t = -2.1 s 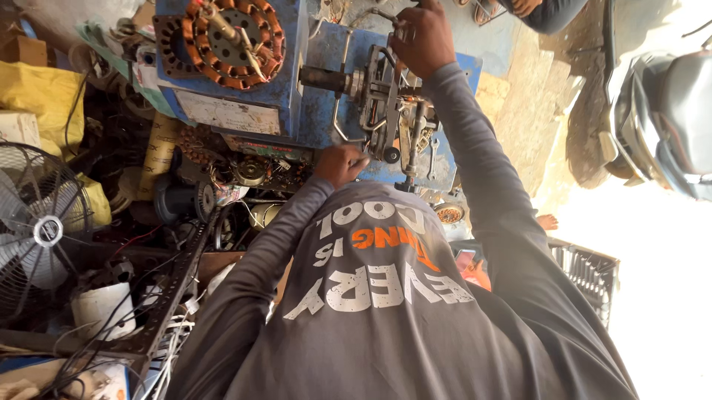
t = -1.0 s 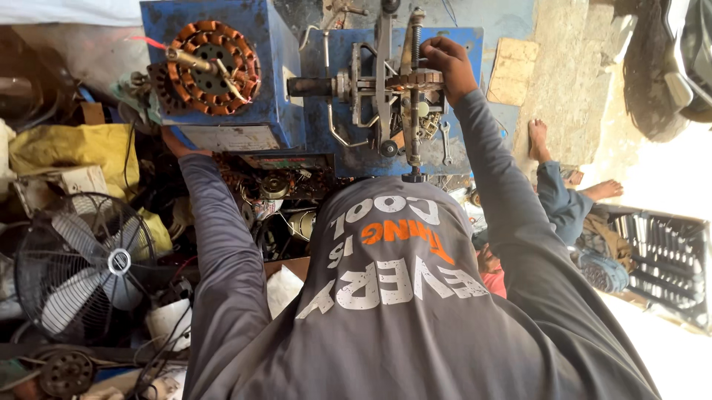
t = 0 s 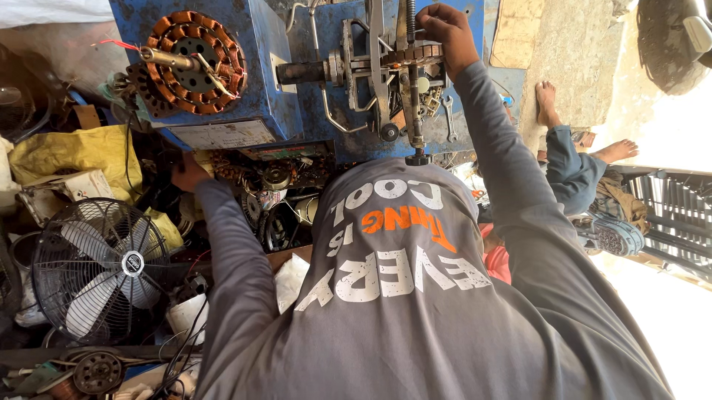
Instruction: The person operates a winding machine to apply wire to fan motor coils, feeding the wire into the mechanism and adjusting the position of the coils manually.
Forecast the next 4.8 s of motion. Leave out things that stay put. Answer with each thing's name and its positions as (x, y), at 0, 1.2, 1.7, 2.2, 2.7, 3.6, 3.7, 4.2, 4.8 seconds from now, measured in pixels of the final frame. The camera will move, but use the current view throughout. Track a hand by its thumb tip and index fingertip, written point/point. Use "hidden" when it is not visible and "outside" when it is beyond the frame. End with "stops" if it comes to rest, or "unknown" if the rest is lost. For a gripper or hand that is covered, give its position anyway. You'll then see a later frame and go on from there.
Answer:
fan stator being wound: (413, 57) (409, 54) (409, 56) (410, 58) (408, 59) (414, 57) (412, 54) (405, 59) (395, 48)
left hand: (180, 146)/(185, 151) (316, 146)/(318, 149) (317, 149)/(318, 146) (179, 164)/(178, 164) (134, 107)/(141, 91) (139, 109)/(149, 94) (138, 115)/(154, 103) (151, 143)/(164, 134) (130, 82)/(131, 66)
right hand: (426, 20)/(421, 20) (403, 24)/(407, 22) (404, 21)/(407, 23) (407, 26)/(411, 14) (404, 23)/(408, 14) (408, 19)/(410, 6) (411, 16)/(411, 6) (404, 23)/(405, 10) (389, 12)/(391, 6)

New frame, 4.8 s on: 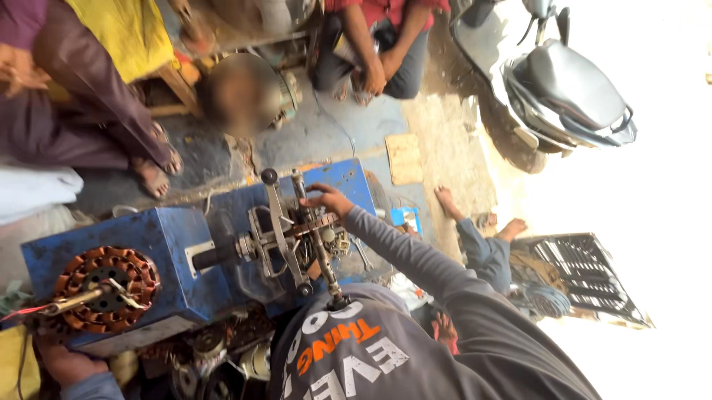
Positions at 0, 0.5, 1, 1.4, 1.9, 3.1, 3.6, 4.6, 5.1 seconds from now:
fan stator being wound: (314, 226) (322, 213) (318, 215) (317, 213) (318, 208) stops
left hand: (43, 324)/(46, 303) (54, 295)/(64, 277) (52, 301)/(62, 284) (53, 294)/(65, 273) (47, 294)/(64, 275) (45, 297)/(63, 276) stops
right hand: (304, 203)/(305, 192) (313, 192)/(316, 181) (310, 194)/(312, 183) (307, 190)/(310, 180) (308, 185)/(312, 175) stops

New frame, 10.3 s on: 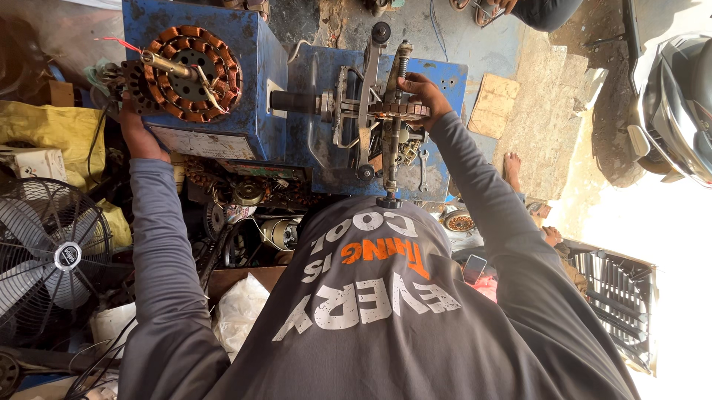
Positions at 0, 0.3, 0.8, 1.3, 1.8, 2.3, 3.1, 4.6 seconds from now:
fan stator being wound: (400, 111) (399, 110) (393, 115) (393, 113) (391, 113) (395, 110) hidden (416, 118)
left hand: (124, 97)/(140, 82) (124, 100)/(132, 84) (128, 100)/(136, 83) (125, 98)/(134, 83) (120, 103)/(132, 88) (115, 96)/(123, 87) (463, 129)/(472, 103) (415, 92)/(403, 88)
right hand: (402, 78)/(405, 75) (398, 91)/(401, 75) (398, 83)/(397, 76) (397, 83)/(395, 77) (395, 84)/(395, 78) (385, 123)/(405, 104) (407, 115)/(426, 98) (432, 123)/(422, 110)

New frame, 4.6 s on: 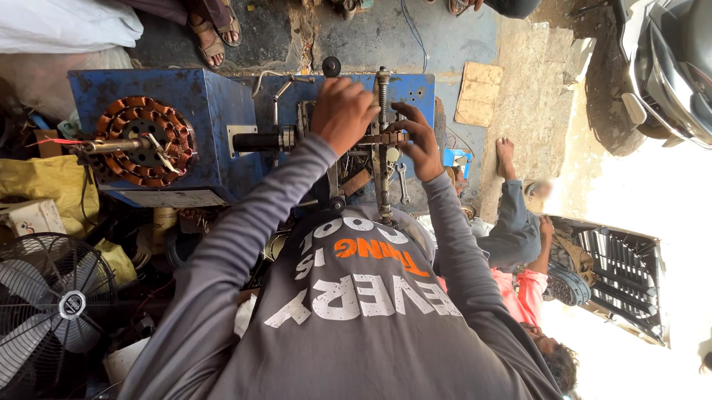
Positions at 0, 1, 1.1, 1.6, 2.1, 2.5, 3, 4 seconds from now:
fan stator being wound: (384, 139) (388, 136) (388, 136) (382, 132) (385, 123) (358, 132) (351, 135) (373, 131)
left hand: (380, 112)/(367, 110) (374, 121)/(361, 117) (376, 114)/(363, 107) (376, 87)/(367, 82) (372, 69)/(361, 64) (370, 64)/(357, 60) (370, 72)/(357, 71) (59, 172)/(64, 148)
right hand: (400, 143)/(389, 130) (375, 167)/(378, 149) (379, 166)/(385, 150) (418, 125)/(413, 125) (395, 130)/(408, 115) (381, 126)/(366, 122) (366, 134)/(352, 130) (390, 88)/(380, 97)

